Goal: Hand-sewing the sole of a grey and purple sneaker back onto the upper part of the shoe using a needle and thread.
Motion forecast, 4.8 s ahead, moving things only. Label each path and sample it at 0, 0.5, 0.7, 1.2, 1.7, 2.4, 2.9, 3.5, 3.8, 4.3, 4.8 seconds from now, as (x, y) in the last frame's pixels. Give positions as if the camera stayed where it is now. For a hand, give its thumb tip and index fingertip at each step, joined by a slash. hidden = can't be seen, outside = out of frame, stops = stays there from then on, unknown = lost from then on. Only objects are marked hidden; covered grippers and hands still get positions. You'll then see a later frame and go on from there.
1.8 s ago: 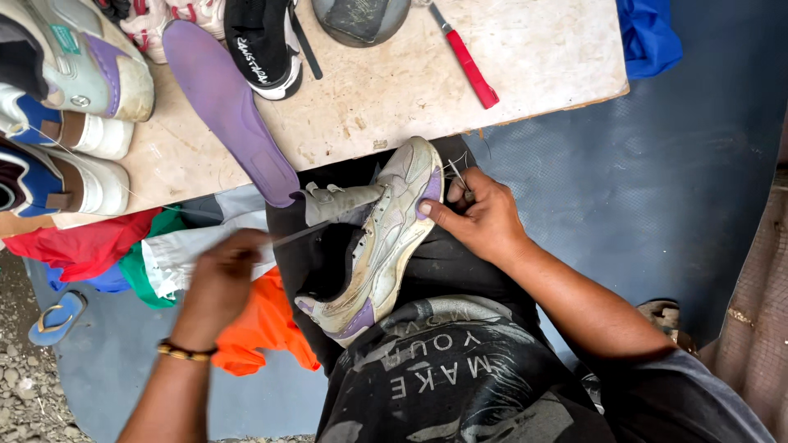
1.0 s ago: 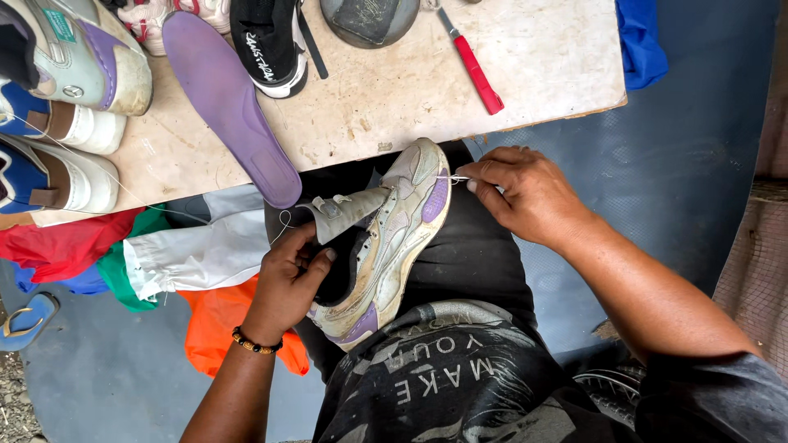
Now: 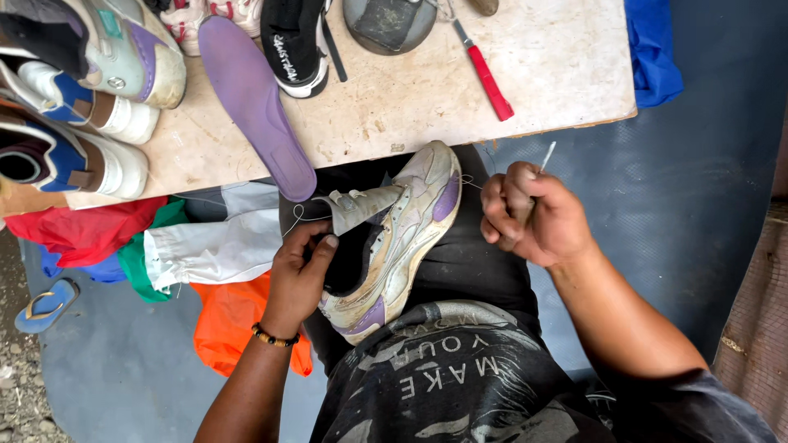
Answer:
grey and purple sneaker: (394, 244) (393, 252) (394, 253) (395, 249) (392, 251) (400, 253) (409, 247) (409, 251) (405, 256) (405, 247) (402, 254)
wooden-handled sewing awl: (532, 182) (486, 202) (490, 202) (486, 193) (482, 202) (543, 201) (498, 216) (492, 208) (480, 208) (485, 204) (471, 211)
white sewing thread: (298, 214) (475, 199) (288, 229) (349, 250) (313, 274) (303, 239) stops
left hand: (330, 239)/(331, 225) (322, 229)/(327, 221) (348, 209)/(358, 220) (326, 260)/(338, 248) (284, 290)/(256, 321) (370, 245)/(370, 264) (428, 225)/(433, 228) (425, 234)/(429, 235) (424, 239)/(427, 243) (410, 227)/(421, 231) (414, 238)/(421, 241)
right hand: (525, 178)/(531, 210) (448, 212)/(476, 211) (453, 214)/(480, 213) (449, 210)/(477, 202) (447, 217)/(484, 221) (506, 198)/(508, 194) (499, 222)/(482, 199) (500, 215)/(477, 199) (488, 210)/(477, 210) (490, 203)/(476, 201) (473, 211)/(466, 214)

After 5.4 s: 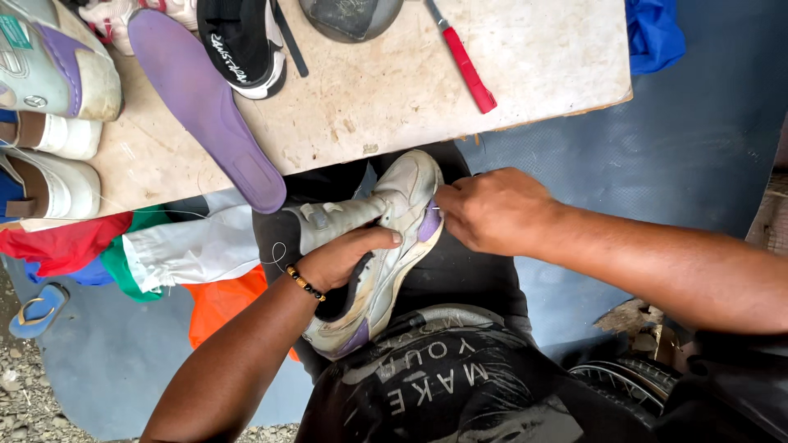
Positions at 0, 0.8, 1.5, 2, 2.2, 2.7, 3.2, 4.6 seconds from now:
grey and purple sneaker: (382, 256) (372, 266) (377, 260) (385, 256) (384, 260) (390, 254) (390, 240) (372, 225)
wooden-handled sewing awl: (441, 209) (461, 213) (443, 209) (448, 211) (447, 213) (493, 197) (590, 170) (455, 156)
white sewing thread: (278, 253) (297, 263) (240, 263) (255, 262) (259, 262) (271, 280) (277, 268) (260, 221)
left hand: (400, 228)/(407, 234) (269, 291)/(271, 278) (376, 228)/(393, 231) (407, 219)/(418, 227) (412, 225)/(421, 230) (396, 233)/(396, 233) (380, 207)/(376, 215) (319, 256)/(312, 215)
right hand: (446, 213)/(455, 209) (458, 214)/(459, 208) (442, 211)/(451, 205) (444, 217)/(453, 211) (444, 222)/(456, 212) (454, 214)/(507, 203) (583, 167)/(569, 192) (453, 157)/(444, 152)

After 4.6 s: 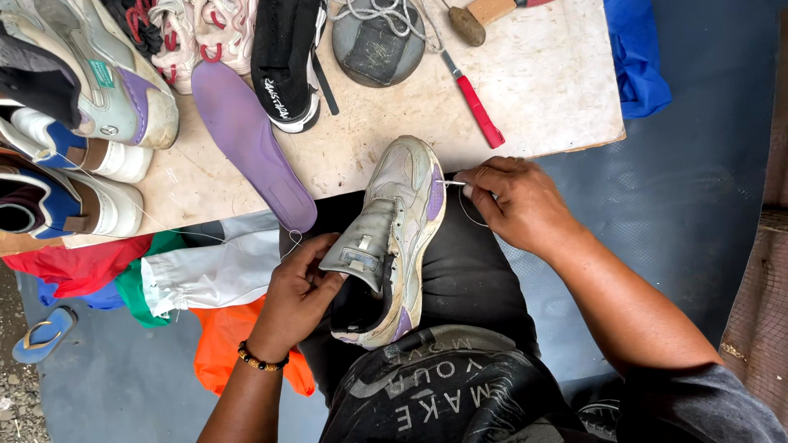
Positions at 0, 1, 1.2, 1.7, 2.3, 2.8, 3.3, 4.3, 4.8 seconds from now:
grey and purple sneaker: (394, 244) (407, 242) (409, 242) (407, 243) (407, 243) (397, 242) (399, 244) (379, 252) (379, 239)
wooden-handled sewing awl: (468, 185) (507, 204) (509, 207) (532, 192) (499, 183) (474, 190) (512, 212) (481, 199) (465, 192)
white sewing thread: (293, 239) (300, 249) (298, 253) (317, 254) (315, 259) (299, 265) stops
left hand: (342, 273)/(338, 236) (365, 269)/(362, 226) (370, 273)/(363, 239) (282, 283)/(297, 295) (330, 281)/(326, 262) (271, 282)/(262, 310) (312, 281)/(287, 250) (337, 191)/(338, 202) (336, 257)/(329, 226)
right hand: (466, 186)/(458, 181) (492, 200)/(487, 189) (494, 202)/(487, 191) (522, 199)/(512, 169) (471, 198)/(480, 169) (438, 211)/(474, 208) (483, 215)/(489, 197) (395, 305)/(410, 220) (465, 196)/(454, 192)

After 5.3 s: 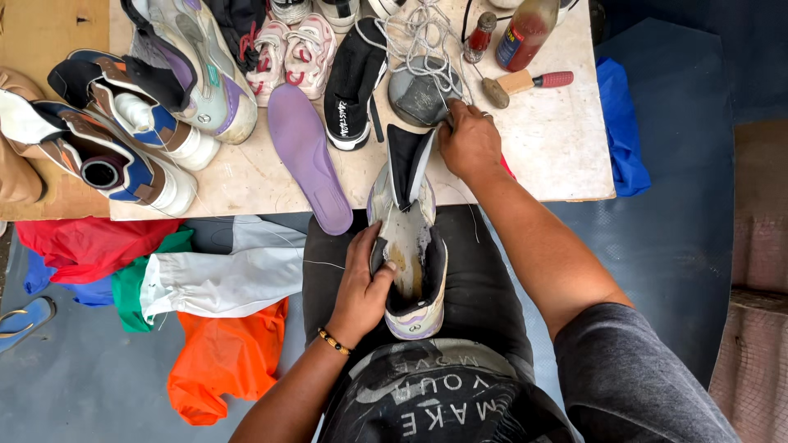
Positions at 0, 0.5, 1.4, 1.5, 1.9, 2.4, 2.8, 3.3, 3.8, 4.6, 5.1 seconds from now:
grey and purple sneaker: (408, 240) (415, 233) (420, 257) (431, 254) (428, 258) (417, 256) (417, 256) (417, 256) (417, 256) (383, 293) (387, 284)
wooden-handled sewing awl: (451, 113) (478, 112) stops
red utility knife: (506, 166) (493, 181) (561, 204) (575, 204) (491, 239) (422, 202) (428, 196) (425, 194) (483, 230) (501, 261) (494, 246)
white sewing thread: (323, 263) (323, 263) (323, 263) (323, 263) (323, 263) (329, 271) (312, 270) (364, 270) (376, 221) (429, 228) (457, 232)
left hand: (391, 261)/(377, 219) (411, 272)/(383, 229) (437, 311)/(436, 288) (450, 303)/(447, 282) (443, 294)/(434, 260) (423, 278)/(417, 262) (385, 251)/(386, 240) (364, 238)/(366, 229) (392, 238)/(383, 205) (350, 277)/(360, 260) (405, 252)/(401, 235)
right hand: (443, 126)/(451, 104) (495, 144)/(500, 122) (567, 196)/(554, 194) (581, 197)/(571, 195) (510, 264)/(500, 222) (441, 227)/(425, 206) (445, 222)/(430, 198) (444, 219)/(433, 201) (510, 258)/(497, 213) (513, 276)/(505, 255) (483, 266)/(482, 253)

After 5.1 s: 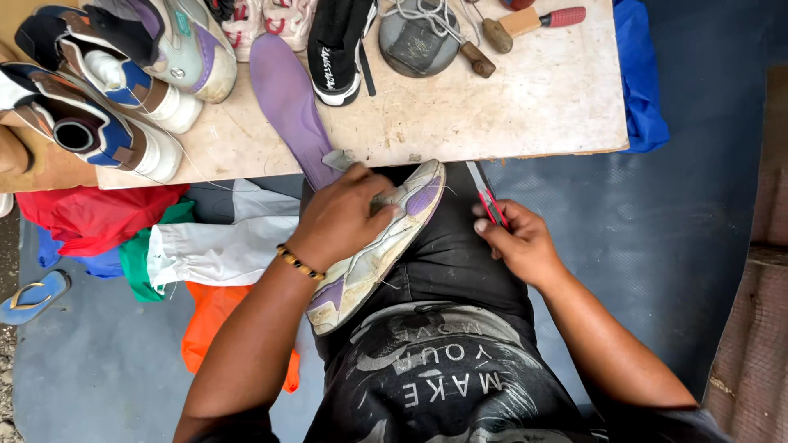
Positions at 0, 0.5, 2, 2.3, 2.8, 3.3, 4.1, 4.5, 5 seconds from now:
grey and purple sneaker: (376, 246) (375, 266) (371, 246) (371, 246) (376, 248) (383, 259) (417, 269) stops
wooden-handled sewing awl: (475, 58) (475, 58) (475, 58) (475, 58) (468, 57) (488, 129) (518, 248) (515, 247) (506, 246)
red utility knife: (489, 203) (477, 184) (533, 133) (543, 87) (544, 104) stops
white sewing thread: (451, 191) (451, 196) (312, 216) (303, 237) hidden hidden (313, 230) stops
left hand: (394, 213)/(390, 195) (441, 192)/(446, 188) (287, 164)/(296, 159) (277, 218)/(283, 203) (353, 210)/(370, 213) (392, 237)/(405, 224) (443, 247)/(445, 254) (447, 249)/(449, 257) (450, 258)/(452, 264)
right hand: (478, 226)/(478, 212) (462, 212)/(462, 214) (530, 147)/(536, 136) (538, 99)/(549, 82) (462, 67)/(474, 37) (489, 138)/(479, 137) (514, 252)/(499, 229) (516, 252)/(499, 233) (512, 248)/(492, 242)

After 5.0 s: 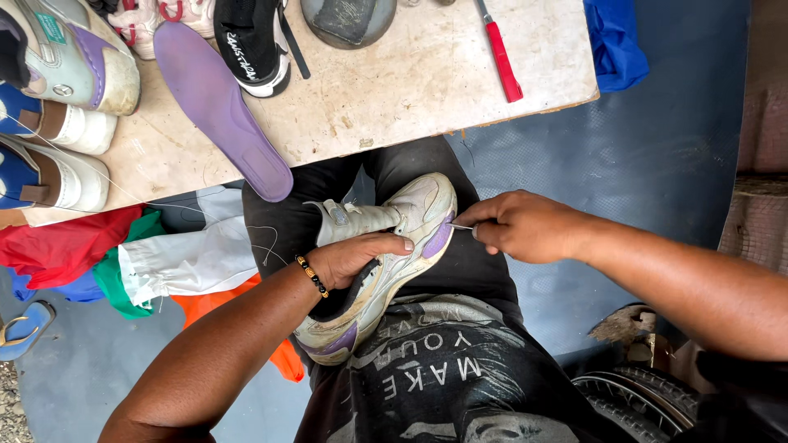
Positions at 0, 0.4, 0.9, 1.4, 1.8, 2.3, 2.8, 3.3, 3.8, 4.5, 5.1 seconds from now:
grey and purple sneaker: (382, 268) (379, 266) (378, 267) (379, 265) (379, 266) (381, 268) (378, 270) (377, 268) (369, 241) stops
wooden-handled sewing awl: (470, 229) (459, 224) (456, 221) (453, 218) (472, 223) (458, 218) (445, 217) (442, 214) (463, 187) (456, 216) (456, 216)
white sewing thread: (264, 240) (264, 240) (264, 240) (264, 240) (264, 240) (264, 240) (264, 240) (264, 240) (314, 250) (416, 271) (385, 225)
left hand: (414, 249)/(420, 252) (412, 246)/(419, 248) (412, 243)/(418, 246) (411, 242)/(417, 244) (401, 242)/(409, 244) (402, 243)/(409, 247) (404, 246)/(409, 252) (404, 244)/(409, 249) (339, 240)/(347, 222) (370, 327)/(389, 275) (86, 373)/(103, 364)
right hand: (476, 232)/(457, 226) (467, 228)/(456, 227) (461, 229)/(453, 225) (456, 219)/(452, 225) (467, 227)/(452, 211) (461, 226)/(450, 216) (454, 227)/(455, 222) (440, 222)/(442, 225) (447, 191)/(450, 163) (469, 273)/(455, 292) (653, 135)/(652, 155)

